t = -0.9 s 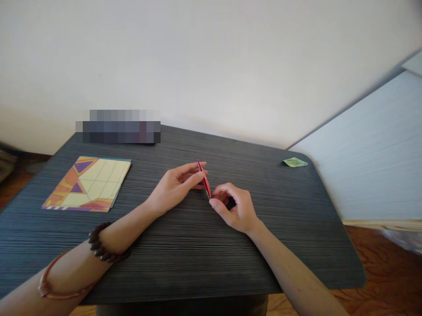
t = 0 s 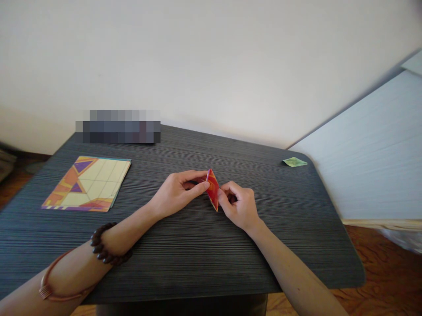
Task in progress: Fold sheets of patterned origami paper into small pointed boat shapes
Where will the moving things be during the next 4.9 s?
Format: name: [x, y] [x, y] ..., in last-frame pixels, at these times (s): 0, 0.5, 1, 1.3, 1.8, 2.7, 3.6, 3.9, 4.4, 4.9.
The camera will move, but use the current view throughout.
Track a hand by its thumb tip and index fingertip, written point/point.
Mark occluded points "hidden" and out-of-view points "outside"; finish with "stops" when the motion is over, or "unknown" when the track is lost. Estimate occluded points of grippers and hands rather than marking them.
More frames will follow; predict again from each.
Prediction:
left hand: [209, 185]/[214, 175] [207, 192]/[214, 177] [207, 189]/[204, 188] [202, 190]/[196, 195] [205, 189]/[195, 195] [201, 191]/[204, 181] [202, 195]/[210, 184] [204, 194]/[209, 182] [208, 189]/[210, 176] [210, 188]/[211, 180]
right hand: [219, 193]/[220, 198] [218, 192]/[218, 199] [215, 193]/[215, 198] [219, 191]/[220, 198] [216, 193]/[222, 204] [217, 194]/[217, 189] [219, 198]/[209, 192] [215, 195]/[212, 181] [219, 191]/[222, 176] [218, 189]/[215, 184]

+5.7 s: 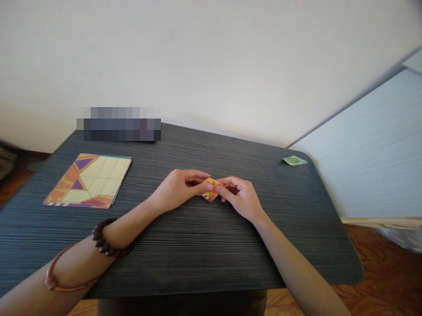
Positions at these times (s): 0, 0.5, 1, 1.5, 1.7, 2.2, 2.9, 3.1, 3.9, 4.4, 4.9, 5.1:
folded orange and purple origami paper: [210, 190] [209, 190] [209, 192] [208, 196] [208, 197] [207, 199] [208, 195] [208, 195] [212, 188] [212, 195] stops
left hand: [213, 187]/[212, 180] [212, 185]/[214, 184] [211, 183]/[213, 186] [212, 185]/[213, 187] [212, 185]/[212, 188] [211, 189]/[210, 192] [211, 184]/[211, 187] [211, 185]/[211, 187] [211, 182]/[212, 179] [213, 191]/[215, 191] [213, 190]/[215, 193] [210, 185]/[212, 189]
right hand: [216, 190]/[213, 185] [215, 191]/[212, 187] [213, 192]/[212, 189] [217, 186]/[214, 192] [216, 188]/[215, 193] [215, 190]/[213, 194] [218, 187]/[218, 194] [218, 188]/[217, 193] [223, 184]/[221, 189] [218, 191]/[217, 191] stops

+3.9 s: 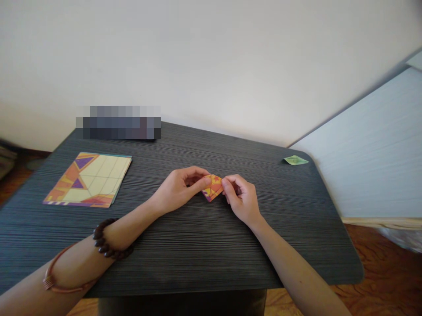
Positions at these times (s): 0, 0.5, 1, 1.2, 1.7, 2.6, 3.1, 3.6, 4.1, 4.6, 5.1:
folded orange and purple origami paper: [212, 187] [212, 195] [212, 197] [211, 197] [211, 185] [212, 195] [215, 188] [211, 183] [209, 193] [210, 193] [212, 193]
left hand: [212, 182]/[212, 179] [214, 190]/[216, 191] [213, 190]/[215, 193] [210, 184]/[212, 189] [211, 189]/[210, 183] [212, 195]/[206, 204] [213, 199]/[211, 195] [212, 192]/[211, 191] [212, 185]/[213, 188] stops
right hand: [223, 184]/[221, 189] [218, 190]/[217, 191] [219, 189]/[218, 194] [217, 189]/[218, 194] [220, 185]/[219, 193] [219, 188]/[219, 194] [221, 183]/[221, 188] [220, 186]/[224, 200] [217, 192]/[225, 203] [218, 191]/[221, 197] [221, 187]/[222, 194]

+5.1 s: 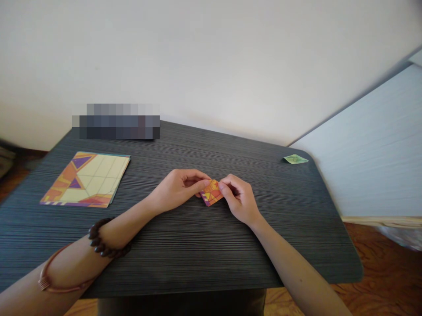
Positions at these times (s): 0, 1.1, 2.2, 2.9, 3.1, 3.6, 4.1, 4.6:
folded orange and purple origami paper: [212, 192] [212, 198] [209, 186] stops
left hand: [211, 185]/[212, 185] [209, 185]/[209, 194] [201, 191]/[204, 184] [201, 187]/[207, 183] [200, 186]/[206, 182] [200, 190]/[210, 185] [203, 188]/[210, 184] [201, 182]/[201, 181]
right hand: [220, 186]/[221, 193] [218, 188]/[218, 196] [218, 197]/[213, 184] [219, 192]/[214, 183] [219, 191]/[214, 183] [218, 190]/[212, 185] [218, 187]/[214, 185] [220, 182]/[219, 183]

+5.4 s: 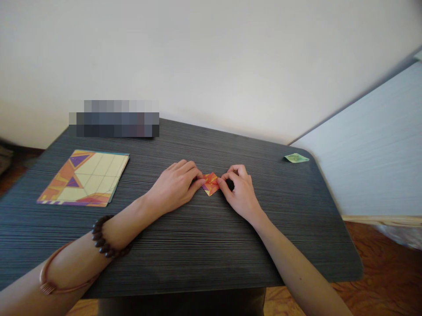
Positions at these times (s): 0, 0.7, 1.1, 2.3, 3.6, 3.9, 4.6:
left hand: [204, 181]/[200, 181] [207, 182]/[199, 182] [207, 183]/[199, 185] [205, 183]/[208, 181] stops
right hand: [220, 180]/[221, 183] [219, 181]/[222, 185] [219, 182]/[222, 186] [223, 187]/[209, 188] [232, 188]/[222, 191] [233, 187]/[221, 187] [225, 192]/[208, 188]

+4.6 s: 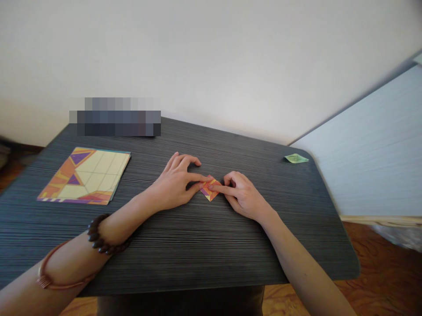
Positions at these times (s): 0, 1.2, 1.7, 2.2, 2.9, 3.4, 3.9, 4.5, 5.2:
left hand: [203, 184]/[211, 180] [204, 179]/[207, 177] [205, 185]/[210, 175] [205, 187]/[203, 184] [202, 190]/[202, 191] [198, 190]/[206, 190] [196, 189]/[200, 192] [196, 190]/[198, 195] [204, 193]/[195, 193]
right hand: [226, 192]/[210, 187] [224, 184]/[220, 186] [219, 187]/[220, 190] [216, 191]/[216, 188] [218, 194]/[214, 192] [222, 195]/[209, 191] [222, 196]/[210, 193] stops

